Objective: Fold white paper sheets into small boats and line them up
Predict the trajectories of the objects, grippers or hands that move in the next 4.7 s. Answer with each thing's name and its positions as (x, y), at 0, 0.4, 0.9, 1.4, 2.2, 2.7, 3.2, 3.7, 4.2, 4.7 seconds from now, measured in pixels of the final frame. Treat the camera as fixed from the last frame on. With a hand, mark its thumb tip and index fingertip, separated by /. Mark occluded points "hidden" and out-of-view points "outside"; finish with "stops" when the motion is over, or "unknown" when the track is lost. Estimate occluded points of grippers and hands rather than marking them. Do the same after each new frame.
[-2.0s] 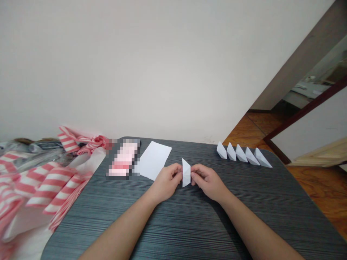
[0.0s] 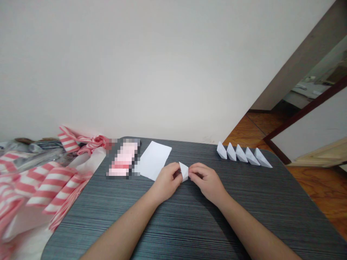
white paper boat: (184, 171) (184, 171) (184, 171) (185, 171) (184, 168) (189, 172) (213, 147) stops
white paper sheet: (154, 160) (154, 160) (154, 160) (154, 160) (154, 160) (154, 160) (154, 160) (154, 160) (155, 152) (154, 152)
left hand: (182, 175)/(184, 178) (181, 175)/(184, 178) (180, 176)/(186, 177) (181, 175)/(185, 178) (180, 170)/(185, 171) (182, 170)/(189, 167) (180, 167)/(184, 164) (179, 167)/(183, 165) (168, 163)/(164, 158) (163, 161)/(162, 164)
right hand: (192, 173)/(187, 177) (191, 174)/(187, 177) (191, 175)/(187, 177) (191, 173)/(187, 178) (195, 170)/(191, 171) (197, 174)/(192, 174) (216, 155)/(214, 157) (214, 155)/(216, 153) (197, 173)/(197, 176) (197, 173)/(197, 175)

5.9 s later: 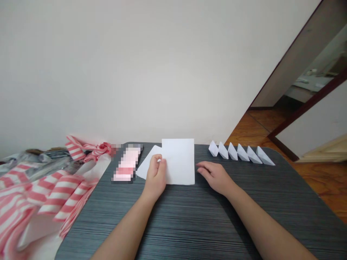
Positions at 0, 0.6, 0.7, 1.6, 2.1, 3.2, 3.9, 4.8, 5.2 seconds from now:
white paper sheet: (178, 161) (189, 170) (188, 170) (189, 176) (190, 173) (191, 173) (192, 171) (198, 189) (201, 197)
left hand: (164, 161)/(165, 161) (177, 166)/(176, 166) (177, 166)/(178, 165) (181, 171)/(182, 168) (182, 169)/(181, 160) (181, 168)/(183, 174) (181, 170)/(182, 179) (188, 180)/(184, 190) (189, 185)/(182, 193)
right hand: (200, 169)/(196, 168) (200, 170)/(198, 173) (200, 170)/(198, 173) (202, 167)/(195, 165) (200, 168)/(196, 163) (200, 168)/(197, 162) (200, 167)/(198, 163) (196, 175)/(193, 178) (195, 176)/(195, 182)

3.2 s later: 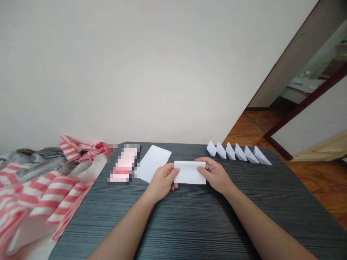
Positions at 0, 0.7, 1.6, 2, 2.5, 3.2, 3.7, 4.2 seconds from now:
white paper sheet: (190, 173) (190, 171) (197, 190) (200, 197) (196, 187) (195, 186) (194, 184) (190, 173)
left hand: (180, 169)/(181, 174) (180, 170)/(180, 179) (186, 181)/(182, 191) (187, 185)/(180, 194) (186, 178)/(183, 187) (183, 175)/(182, 183) (183, 173)/(181, 182) (187, 176)/(188, 174)
right hand: (198, 168)/(196, 162) (199, 167)/(196, 163) (194, 175)/(192, 179) (194, 176)/(194, 183) (195, 175)/(193, 180) (196, 176)/(196, 181) (196, 175)/(198, 182) (197, 167)/(195, 174)

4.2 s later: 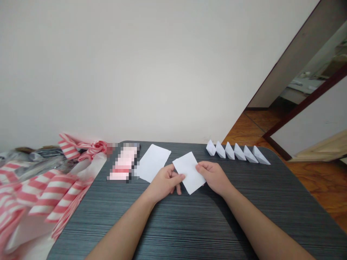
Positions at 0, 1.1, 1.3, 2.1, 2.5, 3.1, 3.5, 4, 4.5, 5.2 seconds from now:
white paper sheet: (189, 172) (182, 163) (182, 163) (189, 174) (192, 180) (186, 169) (186, 169) (188, 175) (185, 172) (185, 172)
left hand: (187, 175)/(188, 174) (179, 166)/(178, 174) (179, 166)/(178, 174) (184, 175)/(181, 187) (186, 179)/(182, 190) (181, 169)/(180, 178) (179, 168)/(183, 171) (179, 168)/(183, 169) (179, 167)/(180, 166) (179, 167)/(180, 164)
right hand: (196, 166)/(195, 173) (194, 169)/(194, 177) (194, 170)/(193, 178) (197, 168)/(195, 176) (200, 163)/(198, 171) (196, 167)/(197, 177) (195, 170)/(190, 163) (197, 171)/(190, 169) (193, 174)/(189, 164) (193, 175)/(189, 165)

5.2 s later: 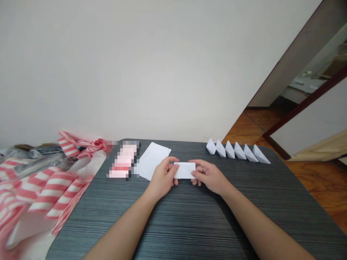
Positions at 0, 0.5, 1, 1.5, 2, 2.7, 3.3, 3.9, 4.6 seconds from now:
white paper sheet: (185, 170) (184, 172) (183, 177) (185, 179) (185, 183) (185, 178) (185, 175) (183, 171) (188, 174)
left hand: (179, 165)/(180, 163) (181, 167)/(180, 158) (183, 169)/(185, 173) (184, 172)/(186, 176) (186, 173)/(189, 180) (181, 168)/(181, 174) (179, 165)/(179, 174) (177, 163)/(178, 171) (183, 171)/(185, 178)
right hand: (193, 173)/(189, 163) (191, 174)/(188, 165) (190, 178)/(186, 171) (192, 173)/(192, 180) (190, 175)/(190, 182) (193, 172)/(194, 179) (194, 169)/(194, 176) (192, 170)/(193, 177) (196, 165)/(193, 167)

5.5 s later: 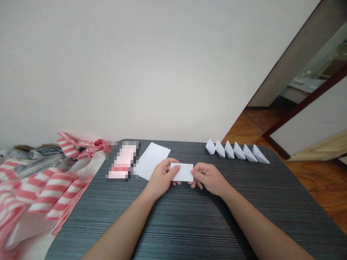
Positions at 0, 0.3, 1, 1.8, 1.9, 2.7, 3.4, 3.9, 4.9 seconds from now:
left hand: (180, 166)/(181, 164) (179, 165)/(180, 168) (184, 171)/(185, 176) (184, 172)/(183, 172) stops
right hand: (192, 172)/(195, 178) (193, 172)/(189, 162) (191, 173)/(189, 171) (192, 172)/(189, 171) (193, 171)/(190, 172) (194, 168)/(191, 171) (194, 169)/(191, 172) (194, 168)/(192, 175) (192, 171)/(193, 177)

